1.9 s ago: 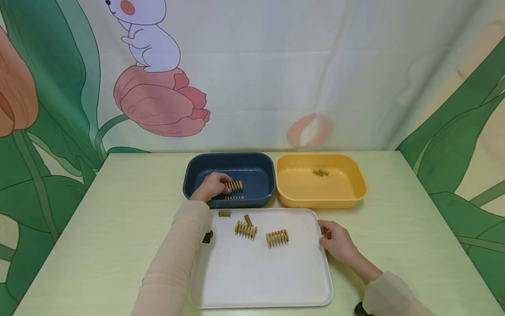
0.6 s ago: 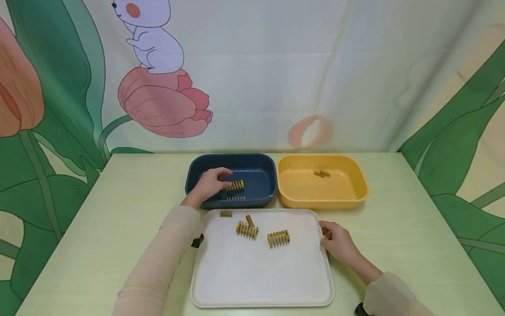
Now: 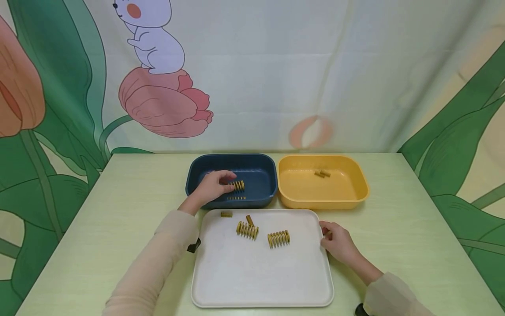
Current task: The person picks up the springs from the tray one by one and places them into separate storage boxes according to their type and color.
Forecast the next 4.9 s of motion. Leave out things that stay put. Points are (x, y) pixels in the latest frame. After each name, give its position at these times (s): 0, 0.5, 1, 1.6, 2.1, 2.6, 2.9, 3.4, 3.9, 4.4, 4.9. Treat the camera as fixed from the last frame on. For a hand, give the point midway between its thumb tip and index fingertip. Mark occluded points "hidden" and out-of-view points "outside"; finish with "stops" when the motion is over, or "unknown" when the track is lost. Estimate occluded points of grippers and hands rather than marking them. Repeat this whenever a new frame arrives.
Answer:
left hand: (232, 179) (233, 182) (233, 186) (231, 190) (232, 198) (231, 204) (230, 207) (228, 210) (227, 213) (225, 212) (219, 211)

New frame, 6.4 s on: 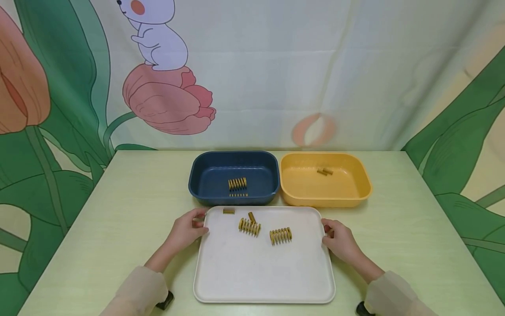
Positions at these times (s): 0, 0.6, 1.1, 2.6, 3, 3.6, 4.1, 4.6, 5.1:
right hand: (310, 222) (310, 222) (310, 222) (297, 213) (292, 211) (284, 209) (279, 208) (271, 207) (266, 208)

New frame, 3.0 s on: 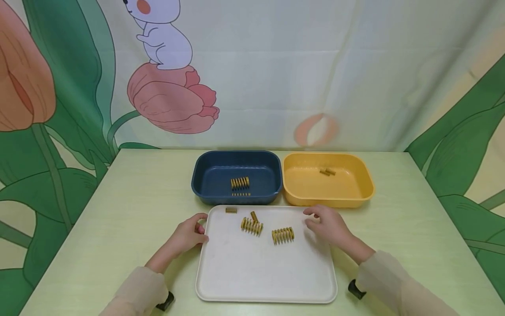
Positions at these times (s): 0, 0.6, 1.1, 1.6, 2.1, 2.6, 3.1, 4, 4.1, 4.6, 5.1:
large yellow spring: (252, 226) (252, 226) (252, 226) (252, 226) (252, 226) (252, 226) (252, 226) (249, 233) (248, 236) (245, 243) (246, 240)
right hand: (294, 210) (286, 208) (281, 208) (273, 207) (268, 207) (263, 208) (258, 209) (251, 213) (251, 213) (248, 213) (253, 213)

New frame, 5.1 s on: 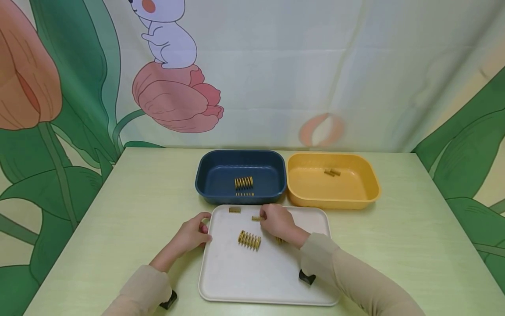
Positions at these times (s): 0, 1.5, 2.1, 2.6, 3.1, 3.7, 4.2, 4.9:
small yellow spring: (256, 219) (260, 217) (264, 215) (268, 209) (271, 206) (274, 202) (278, 194) (285, 187)
large yellow spring: (249, 240) (254, 229) stops
right hand: (256, 213) (258, 213) (261, 210) (265, 205) (269, 202) (271, 198) (275, 192) (281, 186)

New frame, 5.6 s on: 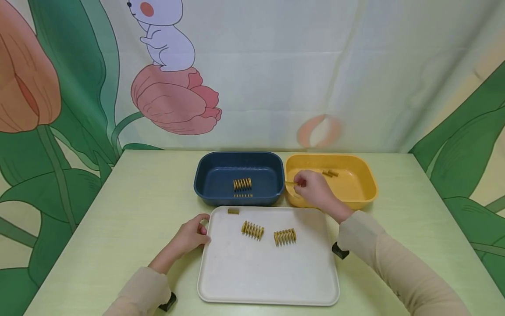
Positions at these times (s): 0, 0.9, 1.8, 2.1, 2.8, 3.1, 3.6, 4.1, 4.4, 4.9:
small yellow spring: (290, 183) (296, 179) (299, 178) (300, 177) (300, 178) (301, 178) (302, 178) (307, 179) stops
right hand: (285, 183) (289, 180) (293, 179) (293, 178) (293, 178) (294, 178) (295, 178) (299, 179) stops

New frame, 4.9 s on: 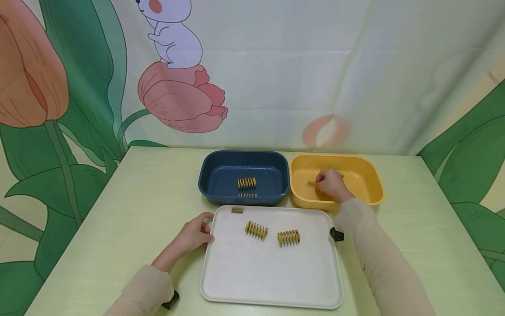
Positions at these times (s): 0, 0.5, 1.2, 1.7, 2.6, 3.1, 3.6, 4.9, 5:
right hand: (304, 182) (304, 183) (304, 179) (305, 177) (305, 176) (303, 176) (300, 179) (291, 187) (289, 188)

